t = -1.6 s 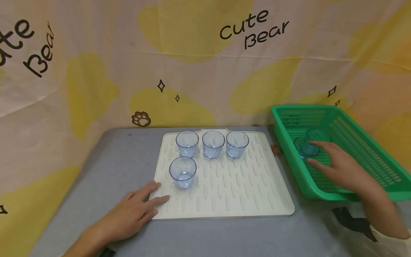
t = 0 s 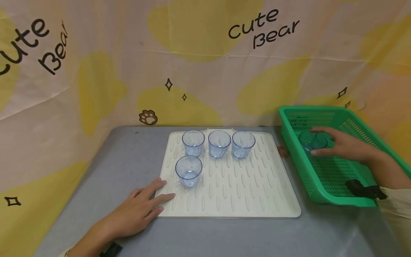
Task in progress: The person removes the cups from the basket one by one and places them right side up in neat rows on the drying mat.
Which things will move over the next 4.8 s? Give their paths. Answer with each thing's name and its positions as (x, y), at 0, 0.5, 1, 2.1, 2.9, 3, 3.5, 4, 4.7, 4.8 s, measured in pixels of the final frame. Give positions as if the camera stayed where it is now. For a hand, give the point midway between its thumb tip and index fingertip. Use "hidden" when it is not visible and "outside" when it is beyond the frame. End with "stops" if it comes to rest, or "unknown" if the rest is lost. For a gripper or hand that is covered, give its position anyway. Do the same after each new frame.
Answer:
clear blue cup: (312, 143) (315, 137) (320, 134) (293, 144) (246, 155) (243, 155) (227, 162) (221, 168) stops
right hand: (309, 142) (313, 132) (317, 130) (290, 142) (240, 154) (237, 154) (222, 160) (216, 167) stops

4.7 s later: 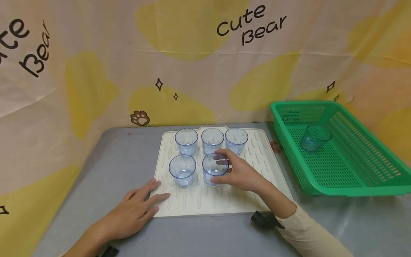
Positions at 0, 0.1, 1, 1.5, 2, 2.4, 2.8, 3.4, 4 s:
right hand: (210, 167) (209, 167) (210, 167) (237, 147) (295, 117) (311, 122) (314, 128) (309, 136) (307, 130)

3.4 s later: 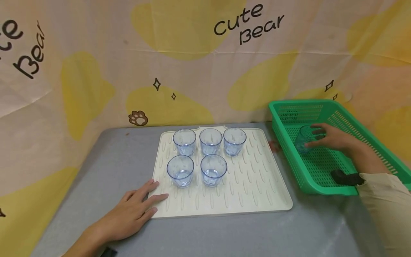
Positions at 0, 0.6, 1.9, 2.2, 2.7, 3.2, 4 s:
clear blue cup: (308, 139) (308, 135) (313, 135) (312, 135) (295, 137) (281, 144) (262, 153)
right hand: (307, 136) (305, 130) (309, 129) (310, 131) (293, 134) (277, 139) (258, 149)

